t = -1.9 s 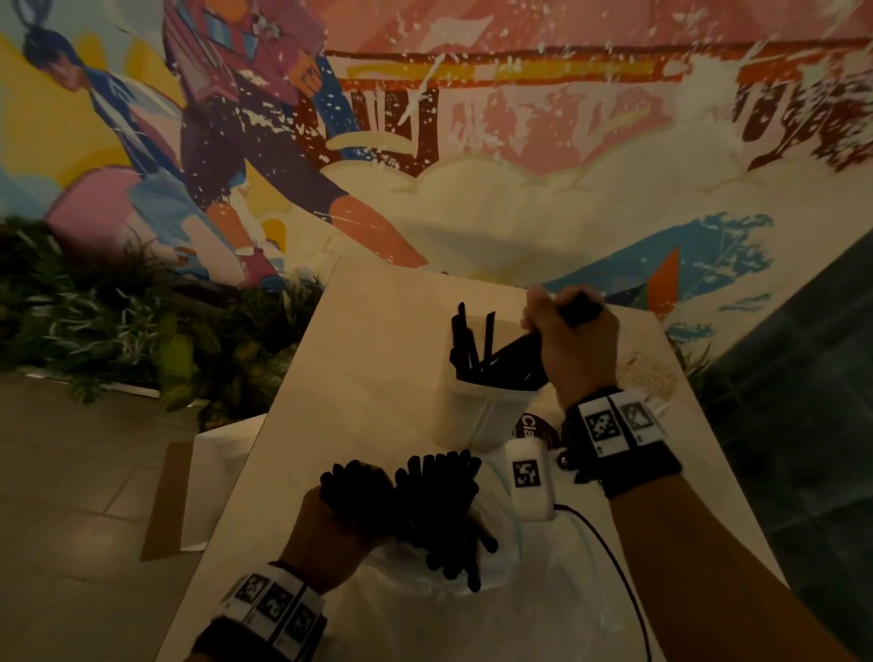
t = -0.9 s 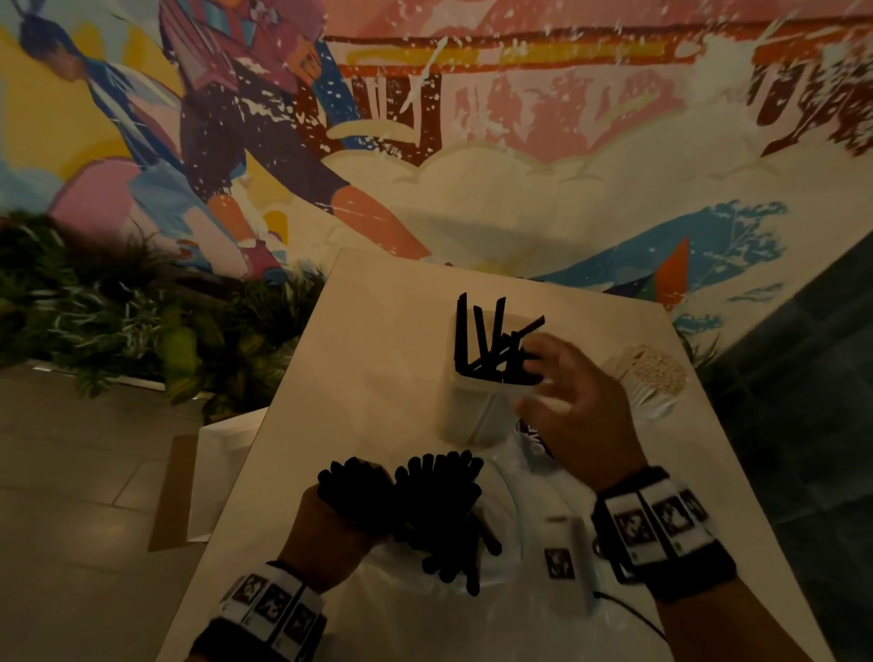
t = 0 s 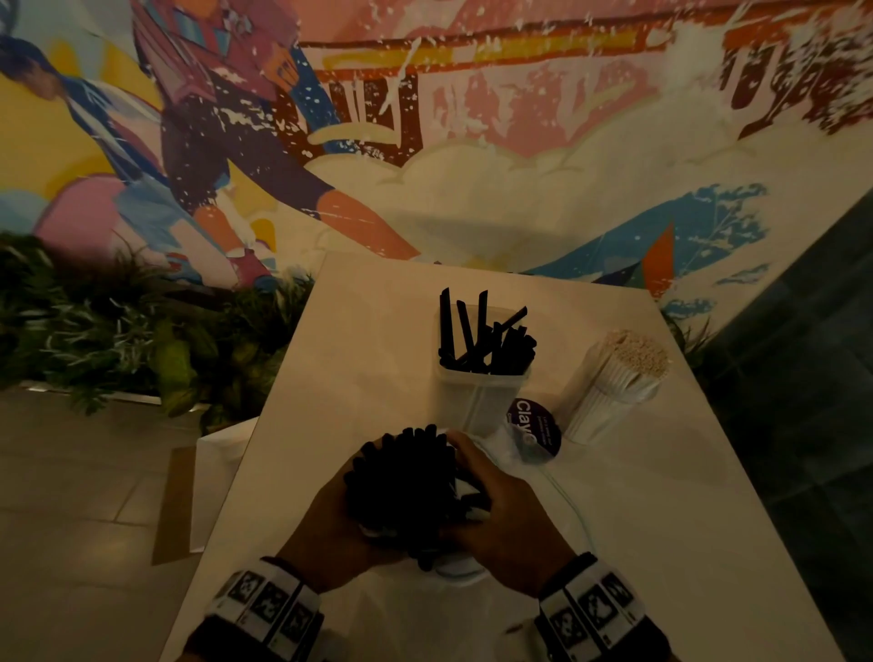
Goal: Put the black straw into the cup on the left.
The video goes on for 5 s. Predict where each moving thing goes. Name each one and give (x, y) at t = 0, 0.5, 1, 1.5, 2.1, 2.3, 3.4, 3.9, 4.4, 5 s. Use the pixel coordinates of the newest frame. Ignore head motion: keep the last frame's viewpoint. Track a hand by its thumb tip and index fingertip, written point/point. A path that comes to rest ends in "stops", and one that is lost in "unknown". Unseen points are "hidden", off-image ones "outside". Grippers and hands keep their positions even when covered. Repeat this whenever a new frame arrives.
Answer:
large bundle of black straws: (406, 489) (396, 488) (395, 485) (386, 481) (389, 488) (391, 487) (384, 492) (383, 495) (385, 494) (392, 493)
small bunch of black straws: hidden hidden (490, 468) (494, 472) (504, 471) (518, 462) (547, 310) (508, 340) hidden hidden
left hand: (416, 548)/(400, 463) (398, 516)/(394, 459) (400, 517)/(395, 463) (394, 518)/(390, 465) (395, 522)/(400, 470) (397, 521)/(403, 471) (394, 523)/(390, 464) (386, 511)/(383, 473) (389, 519)/(392, 464) (393, 499)/(402, 473)
right hand: (425, 515)/(445, 426) (444, 498)/(437, 462) (456, 474)/(472, 469) (470, 464)/(480, 464) (471, 448)/(496, 469) (492, 436)/(523, 455) (523, 278)/(545, 291) (476, 329)/(501, 345) (454, 329)/(479, 300) (434, 580)/(456, 417)

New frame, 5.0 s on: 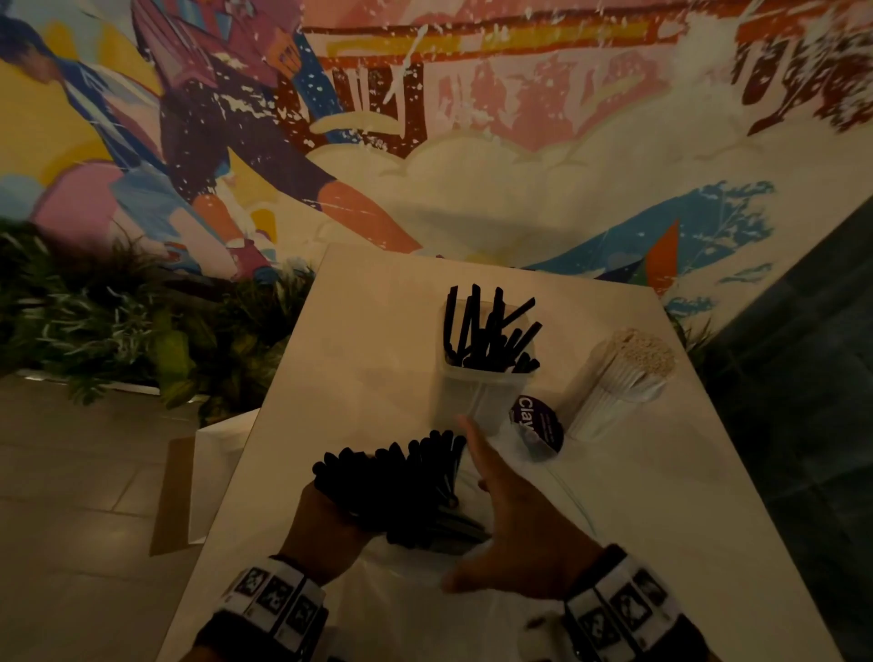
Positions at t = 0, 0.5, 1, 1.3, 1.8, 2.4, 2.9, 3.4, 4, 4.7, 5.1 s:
small bunch of black straws: hidden hidden (474, 475) (491, 473) (503, 466) (508, 487) (532, 457) (644, 276) (507, 316) hidden hidden
left hand: (395, 497)/(406, 471) (420, 533)/(421, 483) (403, 508)/(404, 491) (402, 512)/(408, 476) (381, 519)/(388, 501) (407, 511)/(408, 484) (390, 521)/(399, 488) (397, 521)/(398, 492) (389, 509)/(398, 474) (394, 507)/(404, 477) (390, 503)/(403, 481)
right hand: (439, 580)/(462, 415) (434, 509)/(451, 424) (452, 485)/(451, 466) (460, 479)/(467, 464) (476, 453)/(496, 422) (479, 485)/(480, 488) (508, 442)/(540, 442) (605, 236)/(655, 254) (484, 289)/(513, 305) (463, 302)/(481, 277) (445, 377)/(465, 311)

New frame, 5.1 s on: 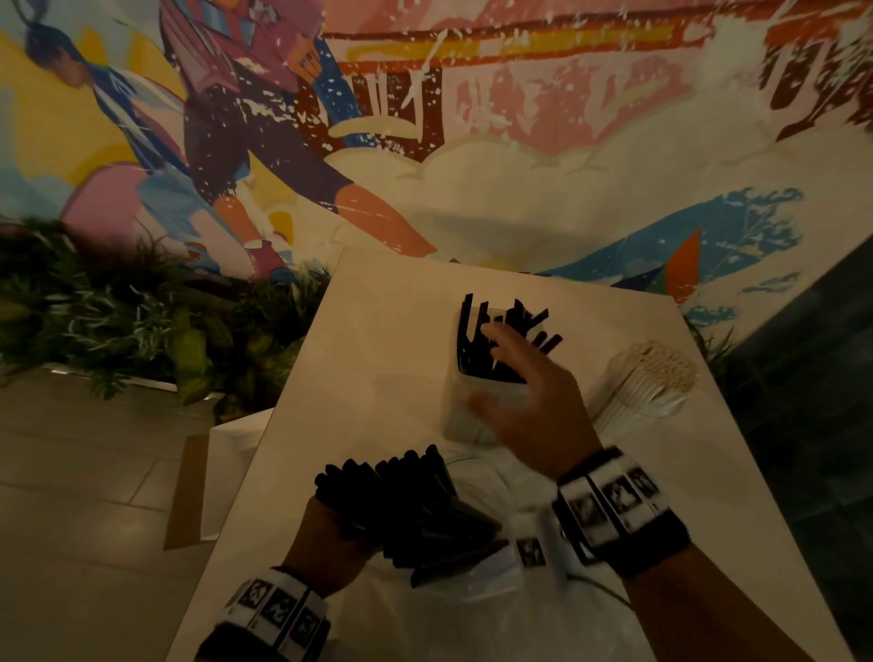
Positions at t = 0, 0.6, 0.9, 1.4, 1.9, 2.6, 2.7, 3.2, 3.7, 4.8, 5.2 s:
large bundle of black straws: (401, 510) (411, 501) (411, 491) (411, 504) (406, 500) stops
small bunch of black straws: hidden hidden hidden (498, 489) (515, 483) (519, 507) (517, 504) (537, 507) (627, 431) hidden hidden
left hand: (400, 515)/(414, 493) (400, 529)/(417, 490) (419, 547)/(415, 482) (423, 533)/(419, 475) (408, 532)/(399, 489) (411, 533)/(409, 483) (413, 532)/(416, 489) (411, 534)/(415, 485) (401, 531)/(410, 478) stops
right hand: (458, 388)/(480, 321) (415, 577)/(449, 441) (433, 523)/(444, 440) (468, 496)/(474, 478) (482, 484)/(497, 464) (472, 501)/(493, 510) (465, 498)/(501, 514) (519, 468)/(510, 487) (650, 361)/(634, 403) (522, 296)/(601, 263) (450, 349)/(494, 293)

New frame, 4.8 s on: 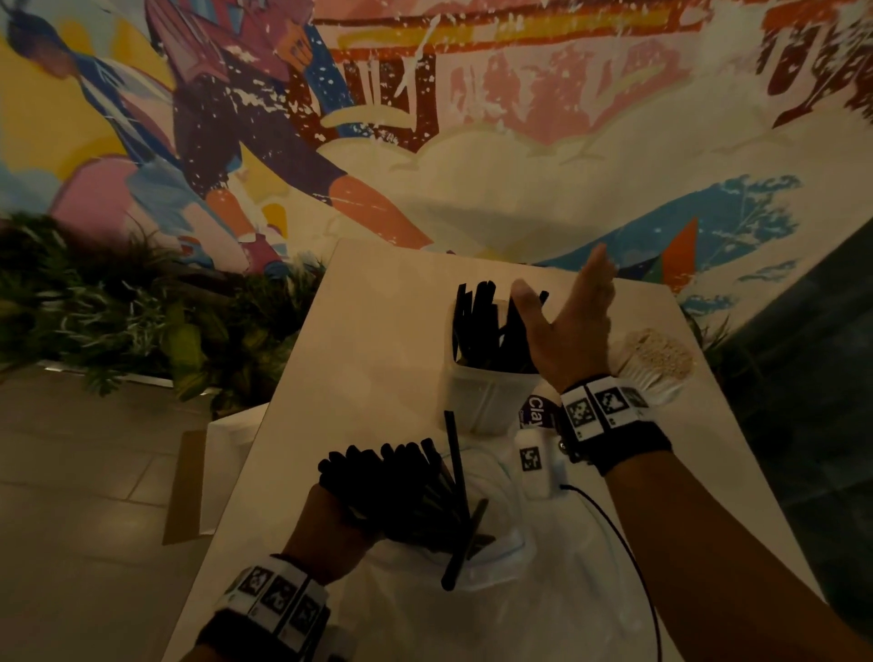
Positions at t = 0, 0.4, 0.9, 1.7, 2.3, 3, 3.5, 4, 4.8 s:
small bunch of black straws: hidden hidden hidden hidden (471, 486) (506, 466) (510, 488) (578, 441) (563, 309)
left hand: (406, 518)/(407, 467) (403, 519)/(404, 470) (408, 517)/(408, 471) (415, 530)/(418, 480) (414, 532)/(406, 462) (415, 526)/(402, 468) (413, 497)/(407, 484) (417, 521)/(403, 503) (417, 559)/(411, 501)
right hand: (517, 285)/(596, 251) (445, 339)/(489, 283) (485, 320)/(516, 274) (429, 547)/(477, 407) (439, 524)/(451, 476) (464, 468)/(485, 462) (475, 487)/(477, 489) (539, 432)/(556, 425) (530, 288)/(529, 297)

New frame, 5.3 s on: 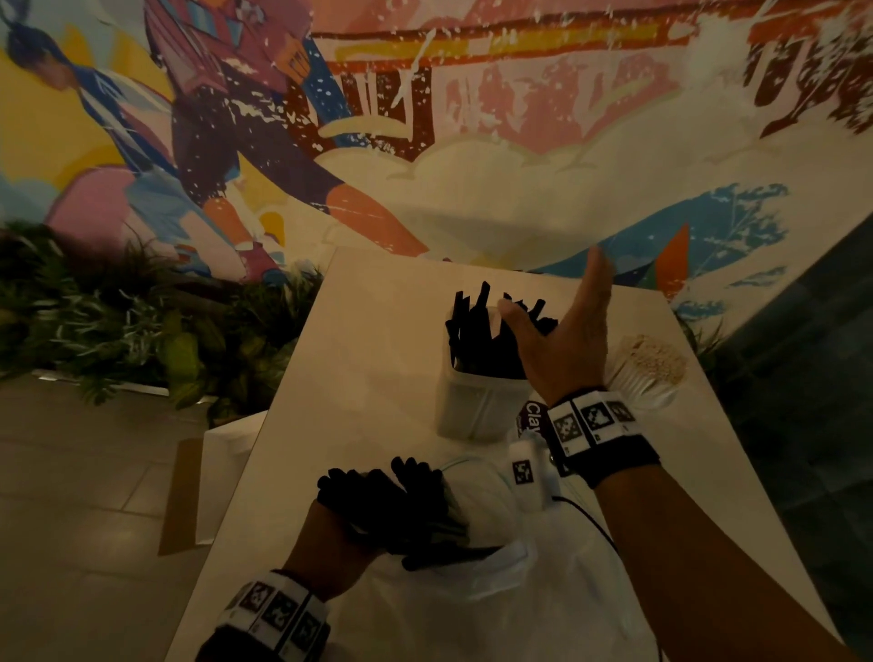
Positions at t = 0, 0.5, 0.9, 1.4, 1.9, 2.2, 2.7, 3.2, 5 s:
large bundle of black straws: (390, 509) (396, 509) (400, 508) (423, 504) (417, 492) (413, 501) (404, 501) (399, 501) (395, 509)
small bunch of black straws: hidden hidden hidden hidden hidden hidden (505, 495) (515, 488) (570, 300)
left hand: (399, 532)/(405, 493) (403, 531)/(397, 504) (415, 527)/(422, 491) (448, 552)/(430, 458) (441, 555)/(427, 485) (437, 543)/(427, 480) (419, 526)/(415, 479) (414, 517)/(414, 473) (397, 500)/(397, 503)
right hand: (511, 298)/(594, 252) (473, 317)/(492, 289) (485, 441)/(500, 352) (427, 545)/(448, 450) (444, 516)/(443, 472) (447, 519)/(446, 496) (478, 500)/(483, 492) (482, 474)/(481, 481) (532, 291)/(554, 292)

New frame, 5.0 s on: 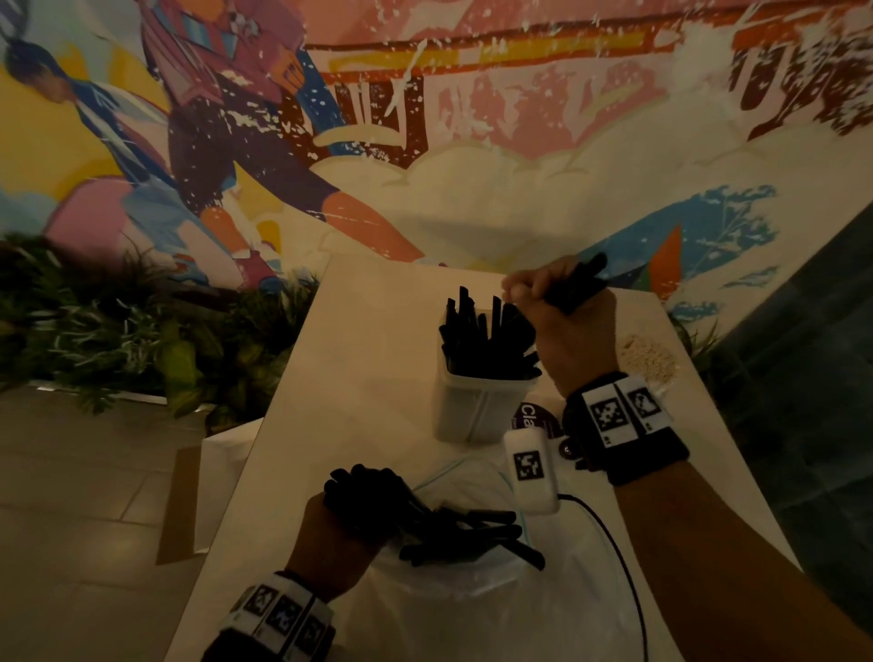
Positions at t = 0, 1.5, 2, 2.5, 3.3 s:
large bundle of black straws: (389, 510) hidden hidden (385, 511) (407, 503)

